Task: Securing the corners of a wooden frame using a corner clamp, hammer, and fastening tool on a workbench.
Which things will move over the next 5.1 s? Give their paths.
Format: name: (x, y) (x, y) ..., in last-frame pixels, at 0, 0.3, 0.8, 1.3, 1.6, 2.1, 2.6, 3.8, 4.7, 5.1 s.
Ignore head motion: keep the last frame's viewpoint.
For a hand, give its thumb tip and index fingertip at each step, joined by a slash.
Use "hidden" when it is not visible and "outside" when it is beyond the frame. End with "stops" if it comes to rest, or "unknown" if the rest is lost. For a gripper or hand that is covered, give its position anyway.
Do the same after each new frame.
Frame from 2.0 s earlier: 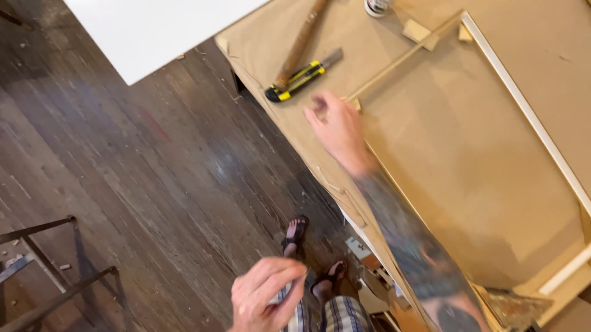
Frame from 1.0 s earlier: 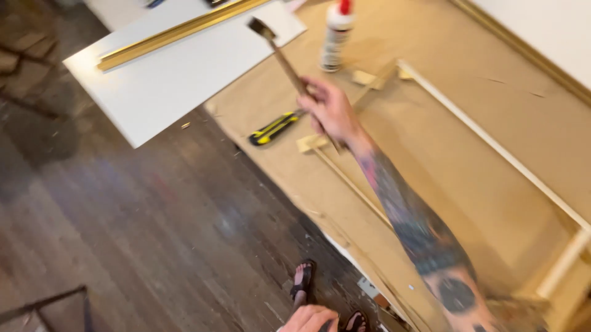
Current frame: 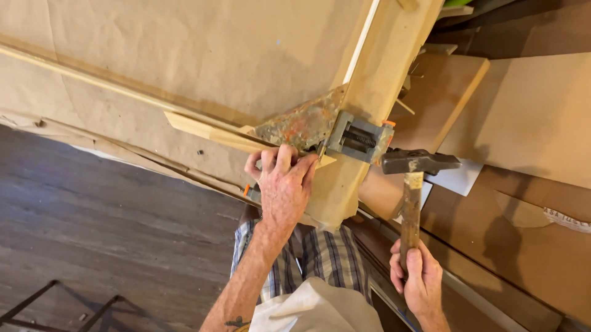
wooden-handled hammer: (412, 198) (392, 198) (382, 194) (361, 197) (353, 198) (348, 199) (358, 194) (365, 195) (356, 194) (355, 195)
left hand: (314, 158)/(314, 162) (306, 160)/(313, 164) (307, 161)/(310, 166) (305, 167)/(307, 167) (308, 168)/(306, 167) (304, 165)/(304, 169) (297, 164)/(305, 169) (299, 154)/(307, 160) (302, 160)/(307, 160) (298, 162)/(306, 160)
right hand: (413, 248)/(393, 255) (401, 247)/(384, 252) (400, 258)/(391, 244) (389, 258)/(391, 228) (384, 257)/(386, 226) (381, 257)/(384, 228) (390, 260)/(393, 232) (390, 259)/(392, 237) (386, 258)/(388, 231) (384, 260)/(387, 233)

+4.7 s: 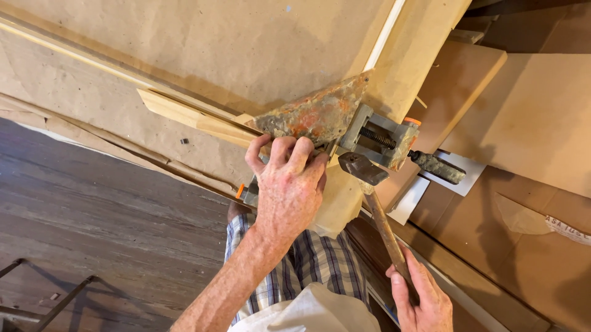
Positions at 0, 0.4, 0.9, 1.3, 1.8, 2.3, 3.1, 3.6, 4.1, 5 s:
wooden-handled hammer: (376, 208) (373, 209) (374, 209) (374, 209) (367, 208) (370, 207) (483, 252) (406, 204) (363, 193) (442, 209)
left hand: (312, 161)/(319, 163) (307, 164)/(318, 163) (311, 158)/(318, 164) (310, 161)/(320, 162) (309, 159)/(318, 162) (308, 161)/(317, 162) (321, 176)/(325, 110) stops
right hand: (397, 275)/(400, 246) (394, 277)/(399, 247) (394, 277)/(399, 247) (395, 277)/(399, 247) (391, 276)/(396, 245) (388, 276)/(394, 246) (435, 320)/(421, 303) (406, 284)/(400, 268) (381, 261)/(382, 256) (418, 283)/(411, 274)

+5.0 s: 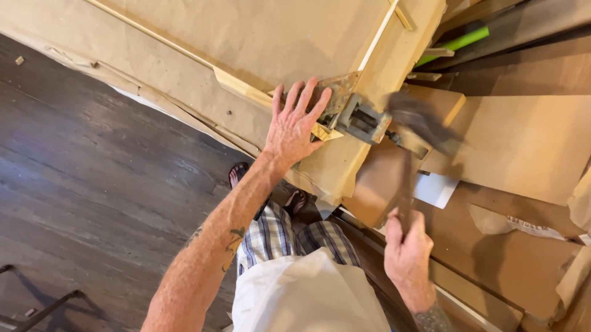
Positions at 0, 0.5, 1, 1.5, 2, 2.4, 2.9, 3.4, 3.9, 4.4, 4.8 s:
wooden-handled hammer: (410, 161) (392, 173) (365, 164) (412, 168) (424, 171) (418, 166) (394, 167) outside outside outside outside
gray corner clamp with black screw handles: (358, 120) (358, 120) (358, 120) (358, 120) (358, 120) (358, 120) (358, 120) (358, 120) (358, 120) (339, 137) (338, 131)
left hand: (326, 146)/(328, 90) (325, 145)/(329, 89) (324, 144)/(328, 89) (327, 146)/(329, 91) (324, 151)/(335, 117) (331, 164)/(333, 129) (338, 162)/(333, 129) (244, 195)/(241, 195) (233, 179)/(233, 179) (282, 198)/(276, 207) (288, 194)/(270, 207)
right hand: (396, 219)/(391, 217) (382, 220)/(381, 213) (372, 215)/(375, 219) (392, 222)/(390, 219) (414, 233)/(402, 236) (411, 226)/(403, 227) (394, 228)/(386, 230) (441, 57)/(447, 41) outside (411, 162)/(404, 149) (388, 157)/(412, 156)

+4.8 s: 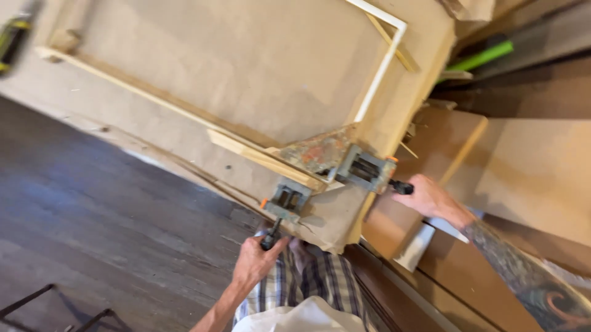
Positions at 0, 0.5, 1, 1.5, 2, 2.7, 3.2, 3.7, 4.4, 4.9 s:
rectangular wooden frame: (226, 65) (226, 65) (226, 65) (226, 65) (226, 65) (226, 65) (226, 65) (219, 55) (223, 43) (223, 43)
left hand: (286, 240)/(267, 254) (281, 245)/(284, 257) (280, 248)/(284, 242) (268, 264)/(260, 253) (249, 247)/(274, 257) (254, 256)/(263, 273) (311, 187)/(273, 151) (324, 178)/(310, 131) (320, 176)/(316, 134) (316, 174)/(314, 134)
right hand: (392, 198)/(417, 199) (403, 187)/(411, 191) (386, 194)/(401, 181) (425, 186)/(410, 203) (420, 193)/(417, 185) (411, 206)/(420, 196) (379, 138)/(389, 129) (358, 109)/(372, 104) (399, 145)/(403, 149) (415, 213)/(422, 195)

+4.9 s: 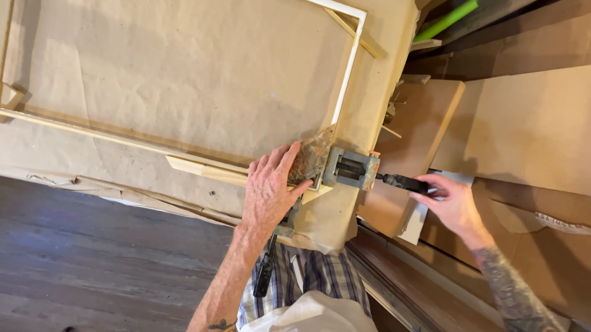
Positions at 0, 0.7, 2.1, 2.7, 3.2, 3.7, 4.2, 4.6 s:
rectangular wooden frame: (185, 69) (185, 69) (191, 55) outside (115, 13) (156, 36) (182, 39) (192, 42)
paint-stained triangular plate: (311, 157) (271, 112) (250, 114) stops
gray corner clamp with black screw handles: (334, 170) (308, 174) stops
left hand: (307, 184)/(297, 145) (275, 142)/(256, 102) (108, 135)/(105, 134) unknown
right hand: (413, 198)/(416, 179) (406, 152)/(411, 135) outside (225, 170)/(242, 124) (69, 155)/(93, 151) (90, 131)/(112, 133) (99, 122)/(112, 126) (117, 125)/(127, 125)

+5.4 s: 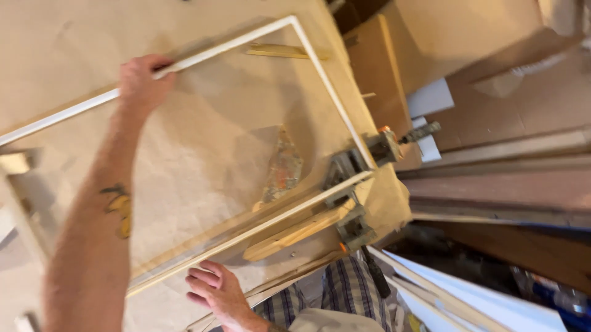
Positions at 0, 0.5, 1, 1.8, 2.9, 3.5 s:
yellow and black utility knife: outside outside outside (429, 217) (418, 216) (425, 202)
rectangular wooden frame: (185, 155) (210, 143) stops
left hand: (171, 73)/(172, 60) (112, 245)/(98, 238) outside (351, 210)/(356, 192) (351, 210)/(355, 193) (349, 215)/(351, 196)
right hand: (190, 280)/(200, 263) (249, 330)/(245, 327) outside (395, 199)/(398, 187) (386, 216)/(389, 194) (394, 212)/(388, 192)

